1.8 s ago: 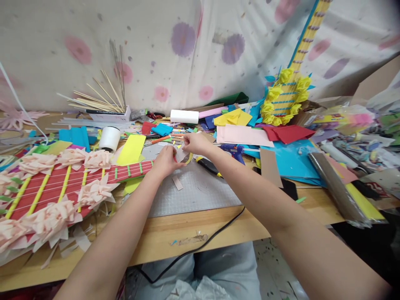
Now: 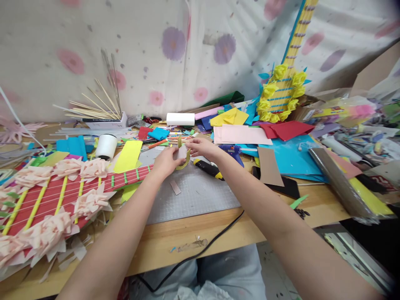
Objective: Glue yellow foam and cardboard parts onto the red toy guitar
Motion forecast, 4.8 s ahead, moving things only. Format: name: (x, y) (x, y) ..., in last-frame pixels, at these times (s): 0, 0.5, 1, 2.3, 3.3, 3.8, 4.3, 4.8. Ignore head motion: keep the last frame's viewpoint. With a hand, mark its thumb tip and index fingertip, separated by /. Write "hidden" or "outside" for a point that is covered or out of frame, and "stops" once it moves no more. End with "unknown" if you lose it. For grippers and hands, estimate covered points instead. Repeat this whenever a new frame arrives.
pale pink cardboard piece: (181, 152) (181, 154) (178, 157) (176, 156) stops
left hand: (185, 160)/(179, 151) (186, 160)/(181, 148) (164, 148)/(162, 142) (177, 173)/(171, 150) (178, 172)/(170, 149) (174, 173)/(169, 150) (176, 172)/(169, 144) (179, 170)/(172, 144)
right hand: (184, 144)/(188, 146) (186, 150)/(189, 146) (186, 150)/(189, 146) (187, 153)/(188, 148) (186, 155)/(184, 150) (181, 150)/(185, 148) (181, 151)/(185, 150) (186, 145)/(190, 146)

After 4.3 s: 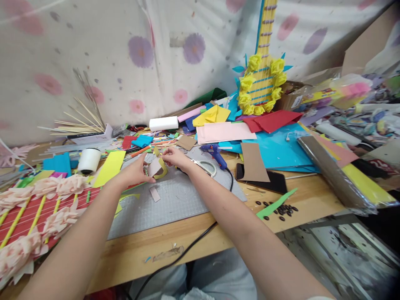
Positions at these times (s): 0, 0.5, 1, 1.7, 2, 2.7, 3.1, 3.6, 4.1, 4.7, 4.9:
blue hot glue gun: (212, 151) (212, 151) (212, 151) (212, 151) (213, 151) (173, 173) (167, 176) (168, 173) (171, 168) (166, 174) (165, 176)
pale pink cardboard piece: (154, 167) (154, 165) (156, 164) (129, 162) (139, 180) (131, 180) stops
yellow foam strip: (164, 168) (164, 168) (153, 173) stops
left hand: (156, 180)/(149, 152) (158, 177)/(152, 152) (162, 172)/(157, 152) (131, 158)/(128, 155) (131, 177)/(141, 170) (130, 183)/(132, 170) stops
right hand: (159, 158)/(163, 157) (163, 152)/(168, 152) (185, 162)/(187, 162) (216, 162)/(221, 164) (209, 157)/(216, 154) (169, 183)/(179, 189) (164, 184)/(177, 191) (164, 182)/(178, 186) (167, 175)/(179, 181) (164, 183)/(177, 185) (162, 185)/(175, 186)

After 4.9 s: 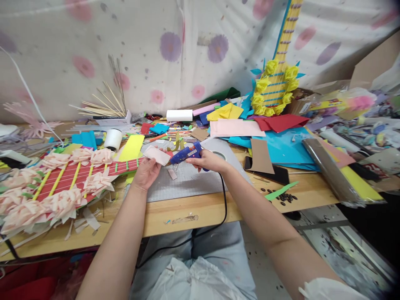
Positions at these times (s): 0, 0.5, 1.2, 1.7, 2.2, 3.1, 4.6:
blue hot glue gun: (188, 153) (191, 149) (189, 151) (196, 145) (186, 146) (188, 145) (185, 146)
pale pink cardboard piece: (157, 156) (158, 156) (158, 155) (163, 159) (168, 163) stops
left hand: (156, 156)/(157, 148) (157, 157)/(158, 148) (156, 156)/(157, 148) (162, 158)/(163, 150) (167, 163)/(169, 156) stops
right hand: (185, 160)/(194, 164) (187, 156)/(196, 159) (187, 159)/(195, 161) (191, 151)/(195, 155) (181, 152)/(186, 159) (183, 151)/(191, 158) (180, 153)/(189, 159)

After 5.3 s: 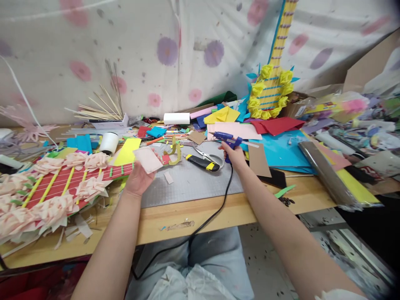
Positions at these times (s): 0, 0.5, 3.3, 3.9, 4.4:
pale pink cardboard piece: (148, 159) (142, 143) (169, 148) (175, 148) (175, 152)
left hand: (138, 157)/(149, 149) (136, 139)/(140, 137) (172, 155)/(170, 142) (179, 155)/(176, 147) (179, 160)/(176, 146)
right hand: (221, 142)/(221, 147) (221, 149)/(227, 148) (179, 148)/(170, 141) stops

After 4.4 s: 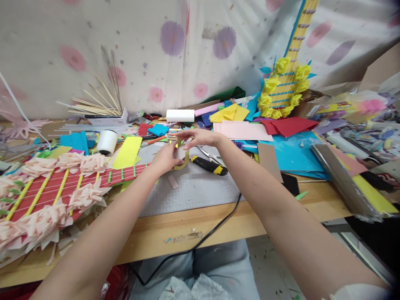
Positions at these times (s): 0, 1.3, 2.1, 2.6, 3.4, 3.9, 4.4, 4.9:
left hand: (184, 162)/(180, 147) (182, 164)/(173, 143) (177, 167)/(169, 145) (178, 167)/(168, 145) (187, 160)/(179, 138) (187, 160)/(177, 139) (186, 160)/(176, 139) (186, 160)/(176, 136)
right hand: (184, 150)/(173, 139) (186, 145)/(190, 147) (183, 150)/(187, 147) (183, 148)/(187, 148) (184, 150)/(187, 147) (184, 147)/(187, 148) (187, 144)/(188, 144) (185, 147)/(185, 145)

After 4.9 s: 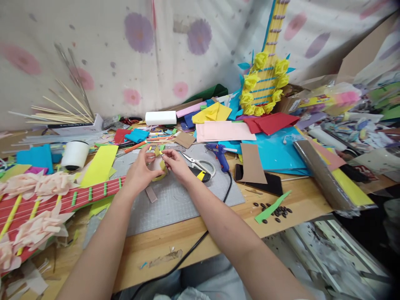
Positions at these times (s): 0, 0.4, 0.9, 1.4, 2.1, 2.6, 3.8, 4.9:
blue hot glue gun: (218, 151) (218, 151) (218, 151) (218, 151) (218, 151) (218, 147) (176, 140) (177, 141)
left hand: (164, 170)/(152, 144) (164, 171)/(149, 141) (165, 171)/(147, 140) (166, 172)/(148, 141) (145, 150)/(144, 147) (159, 151)/(159, 150) stops
right hand: (161, 156)/(162, 153) (161, 157)/(161, 155) (161, 157)/(162, 155) (168, 150)/(164, 153) (225, 165)/(231, 164) (213, 153)/(217, 153) (173, 149)/(182, 148) (175, 149)/(185, 151)

